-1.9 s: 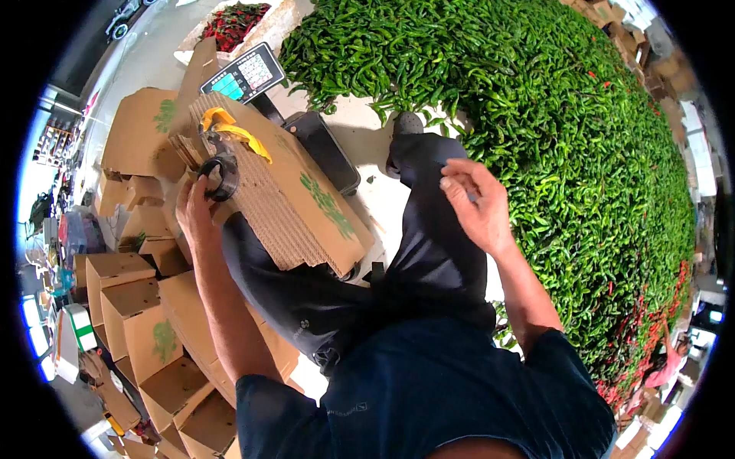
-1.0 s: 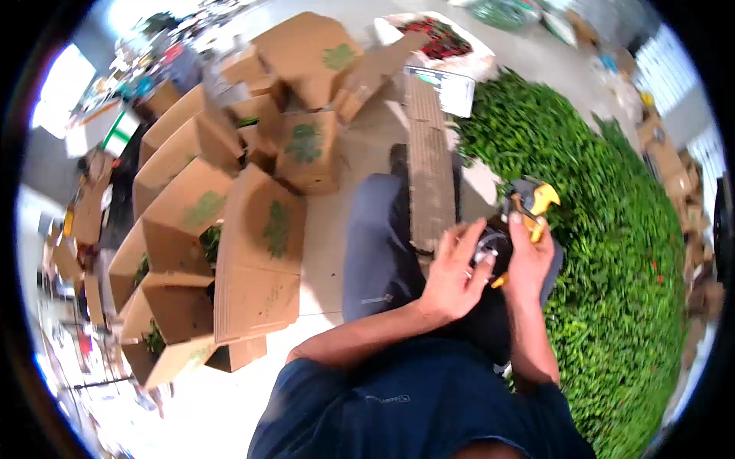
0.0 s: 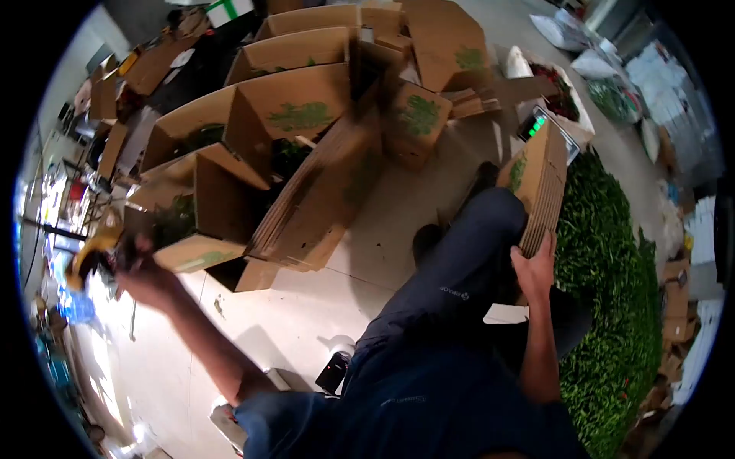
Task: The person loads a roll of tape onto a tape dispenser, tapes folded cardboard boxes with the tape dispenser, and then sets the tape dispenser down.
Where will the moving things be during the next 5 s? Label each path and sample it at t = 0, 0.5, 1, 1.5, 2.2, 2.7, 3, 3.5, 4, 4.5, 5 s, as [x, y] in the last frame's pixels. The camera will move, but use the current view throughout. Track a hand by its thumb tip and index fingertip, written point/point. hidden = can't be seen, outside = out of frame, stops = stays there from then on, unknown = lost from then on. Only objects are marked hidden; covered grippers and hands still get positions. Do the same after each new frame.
yellow tape dispenser with empty core: [101, 255] [263, 326] hidden hidden hidden hidden hidden hidden hidden hidden hidden
yellow tape dispenser: hidden hidden hidden hidden [398, 439] [398, 439] [394, 445] [400, 440] [511, 430] [587, 255] [557, 242]
roll of clear tape: hidden hidden hidden hidden hidden [354, 410] [349, 413] [367, 407] [466, 431] [561, 272] [518, 272]
stack of flattened cardboard boxes: [536, 189] [537, 194] [539, 195] [542, 209] [489, 182] [517, 176] [524, 179] [506, 171] [489, 214] [500, 217] [511, 213]
left hand: [133, 241]/[128, 243] [254, 322]/[258, 319] [165, 281]/[178, 278] [342, 293]/[340, 297] [535, 172]/[534, 147] [556, 184]/[555, 163] [558, 195]/[553, 170] [543, 174]/[539, 153] [539, 168]/[543, 142] [539, 178]/[545, 150] [543, 181]/[549, 154]
right hand: [515, 248]/[550, 231] [523, 251]/[552, 235] [526, 250]/[553, 235] [530, 256]/[558, 244] [471, 408]/[470, 411] [356, 423]/[358, 424] [346, 415]/[340, 417] [366, 411]/[359, 408] [468, 436]/[471, 433] [575, 277]/[582, 260] [528, 268]/[523, 258]

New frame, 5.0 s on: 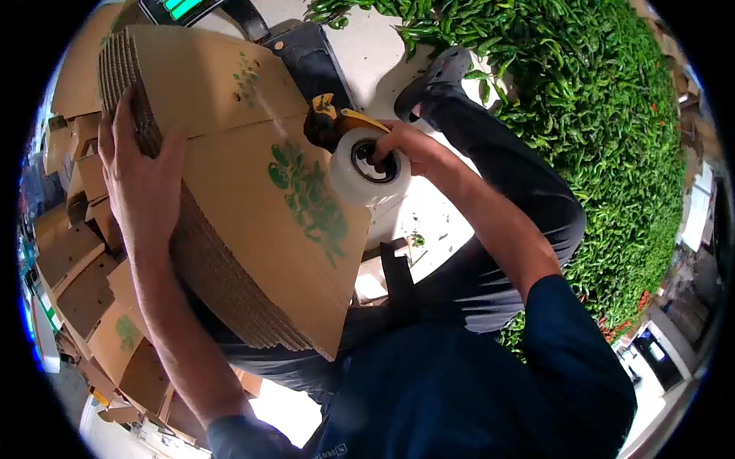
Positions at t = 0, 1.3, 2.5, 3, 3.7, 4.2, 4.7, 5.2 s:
yellow tape dispenser: [340, 124] [509, 202] [465, 286] [400, 301] [368, 304] [359, 328] [353, 336] [349, 350]
roll of clear tape: [371, 164] [417, 197] [373, 205] [255, 215] [188, 238] [182, 263] [184, 275] [172, 274]
stack of flattened cardboard boxes: [235, 184] [207, 178] stops
left hand: [175, 123]/[127, 91] [417, 329]/[336, 189] [348, 381]/[176, 223] [129, 362]/[110, 220] [204, 424]/[71, 270] [174, 429]/[64, 281] [136, 408]/[71, 281] [130, 393]/[89, 341]
right hand: [374, 154]/[355, 139] [477, 217]/[430, 183] [509, 294]/[406, 269] [425, 335]/[370, 289] [367, 369]/[320, 321] [357, 400]/[315, 343] [355, 412]/[313, 354] [366, 418]/[303, 350]

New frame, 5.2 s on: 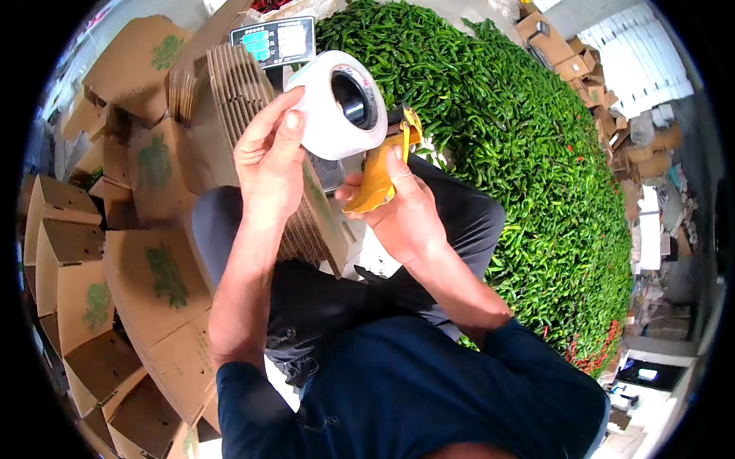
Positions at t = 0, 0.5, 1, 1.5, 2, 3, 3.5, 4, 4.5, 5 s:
yellow tape dispenser: [384, 163] [418, 144] [407, 147] [422, 125] [424, 120] [427, 129] [423, 141] [423, 149] [415, 172] [418, 206]
roll of clear tape: [338, 104] [358, 96] [340, 114] [356, 133] [371, 152] [400, 170] [403, 183] [400, 192] [407, 229] [425, 267]
left hand: [293, 115]/[297, 89] [288, 110]/[290, 83] [273, 107]/[292, 91] [293, 106]/[317, 99] [311, 111]/[330, 110] [372, 149]/[375, 135] [380, 154]/[377, 146] [370, 151]/[365, 148] [374, 141]/[373, 143] [408, 168]/[406, 172]
right hand: [402, 150]/[364, 160] [405, 155]/[379, 159] [376, 173]/[386, 146] [404, 151]/[402, 130] [384, 151]/[397, 121] [415, 161]/[412, 143] [414, 175]/[401, 160] [415, 181]/[404, 165] [418, 212]/[401, 195] [437, 250]/[409, 215]

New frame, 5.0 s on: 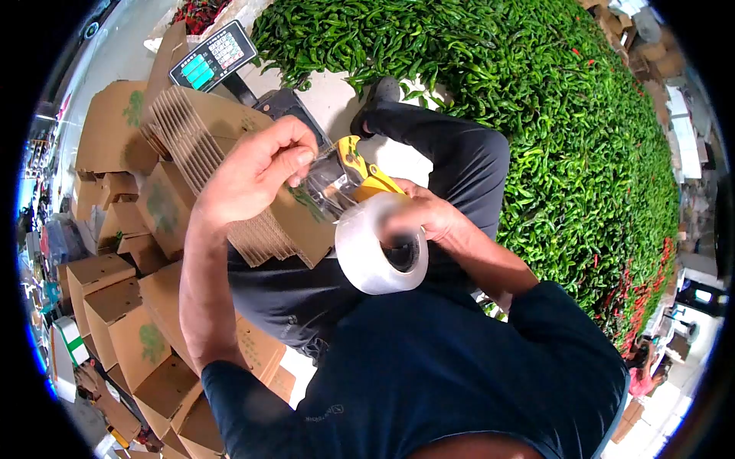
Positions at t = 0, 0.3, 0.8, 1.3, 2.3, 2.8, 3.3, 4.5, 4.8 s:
yellow tape dispenser: [356, 178] [352, 205] [370, 151] [332, 135] [299, 159] [309, 172] [326, 188] [314, 131] [308, 122]
roll of clear tape: [382, 243] [393, 264] [380, 202] [344, 170] [331, 177] [339, 192] [361, 199] [286, 127] [282, 115]
stack of flattened cardboard boxes: [239, 178] [239, 178] [254, 180] [253, 191] [247, 188] [245, 189] [244, 188] [240, 184] [243, 181]
left hand: [308, 152]/[310, 155] [292, 117]/[302, 123] [218, 128]/[212, 120] [219, 143]/[187, 130] [223, 142]/[193, 124] [221, 147]/[192, 128] [220, 145]/[192, 124] [224, 141]/[197, 119] [223, 139]/[198, 117]
right hand: [388, 223]/[355, 189] [399, 241]/[357, 212] [383, 179]/[370, 172] [341, 154]/[335, 138] [323, 171]/[295, 158] [325, 184]/[305, 167] [334, 195]/[322, 188] [297, 126]/[291, 125] [292, 117]/[289, 116]

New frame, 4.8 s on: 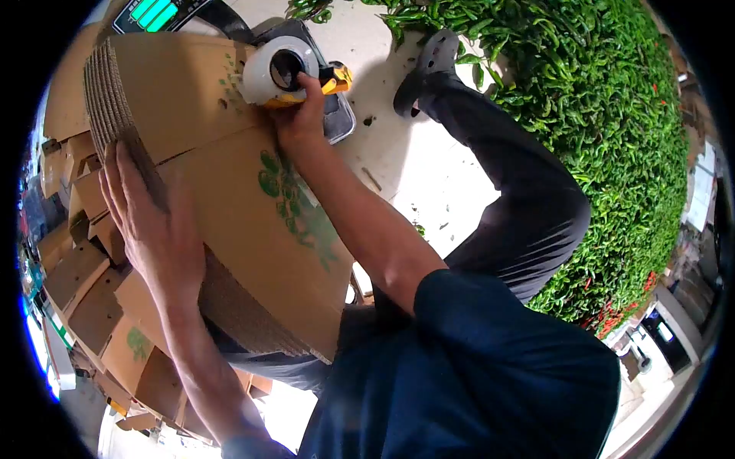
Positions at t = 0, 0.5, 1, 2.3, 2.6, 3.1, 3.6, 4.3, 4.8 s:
yellow tape dispenser: [322, 87] [378, 178] [412, 169] [334, 79] [260, 46] [238, 57] [323, 176] [387, 229] [387, 215]
roll of clear tape: [281, 72] [349, 149] [388, 140] [336, 144] [290, 96] [280, 85] [380, 189] [451, 215] [378, 332]
stack of flattened cardboard boxes: [218, 189] [229, 215] [230, 232] [216, 206] [204, 180] [202, 161] [226, 195] [181, 215] [195, 210]
flattened cardboard box with green print: hidden hidden hidden hidden hidden hidden hidden [264, 162] [278, 57]
left hand: [169, 176]/[118, 143] [173, 166]/[120, 138] [155, 188]/[131, 149] [172, 183]/[121, 141] [167, 187]/[120, 142] [165, 185]/[125, 132] [169, 180]/[129, 126] [222, 155]/[135, 107] [188, 151]/[135, 108]
right hand: [298, 81]/[292, 73] [367, 158]/[353, 155] [409, 156]/[381, 153] [332, 95]/[330, 69] [262, 55]/[267, 35] [242, 67]/[245, 57] [341, 188]/[325, 171] [417, 235]/[378, 215] [430, 250]/[387, 242]

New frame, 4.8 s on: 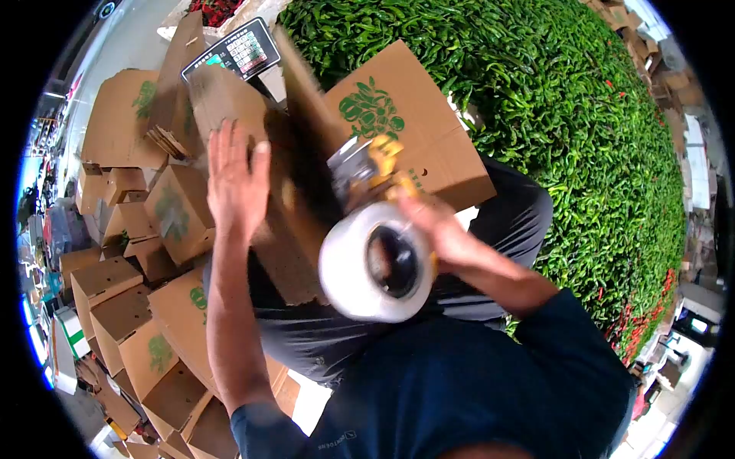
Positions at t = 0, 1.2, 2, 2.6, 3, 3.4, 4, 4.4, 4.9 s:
yellow tape dispenser: [373, 178] [326, 207] [384, 235] [434, 156] [319, 116] [274, 120] [325, 201] [371, 265] [322, 217]
roll of clear tape: [377, 263] [362, 226] [427, 231] [431, 226] [329, 154] [299, 145] [364, 190] [397, 234] [364, 296]
stack of flattened cardboard boxes: [262, 189] [258, 190] [256, 189] [265, 196] [266, 191] [256, 175] [270, 190] [266, 179] [248, 144]
flattened cardboard box with green print: [310, 115] [384, 126] [384, 126] hidden hidden hidden hidden hidden hidden
flattened cardboard box with green print: hidden hidden [296, 180] [349, 127] [387, 131] stops
left hand: [266, 151]/[234, 124] [225, 180]/[214, 146] [268, 154]/[235, 125] [245, 162]/[234, 134] [234, 170]/[216, 137] [230, 175]/[213, 139] [229, 168]/[227, 153] [236, 161]/[223, 132] [268, 130]/[257, 109]
right hand: [396, 189]/[377, 203] [331, 213]/[315, 200] [401, 244]/[378, 235] [444, 160]/[421, 186] [318, 121]/[318, 118] [278, 128]/[280, 123] [336, 201]/[325, 196] [382, 255]/[366, 247] [354, 211]/[339, 247]

